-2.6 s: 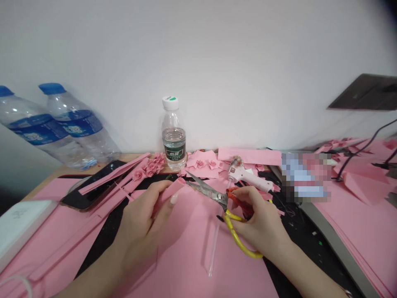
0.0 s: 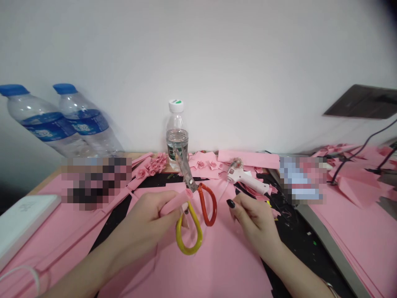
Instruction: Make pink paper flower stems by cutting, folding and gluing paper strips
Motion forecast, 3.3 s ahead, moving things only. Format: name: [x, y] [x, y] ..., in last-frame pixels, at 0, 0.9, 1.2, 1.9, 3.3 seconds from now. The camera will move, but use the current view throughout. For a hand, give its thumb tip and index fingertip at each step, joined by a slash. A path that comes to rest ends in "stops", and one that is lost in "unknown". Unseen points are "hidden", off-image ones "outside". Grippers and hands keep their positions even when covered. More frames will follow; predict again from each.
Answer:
scissors with red and yellow handles: [194, 190] [206, 214] [206, 210] [200, 200] [201, 199]
rolled pink paper tube: [170, 206] [188, 250] [187, 245] [182, 230] [182, 228]
left hand: [186, 202]/[171, 226] [189, 244]/[191, 253] [188, 242]/[188, 249] [184, 231]/[181, 236] [194, 224]/[189, 236]
right hand: [231, 200]/[239, 221] [214, 210]/[215, 223] [223, 209]/[220, 228] [238, 191]/[256, 209] [222, 217]/[216, 202]

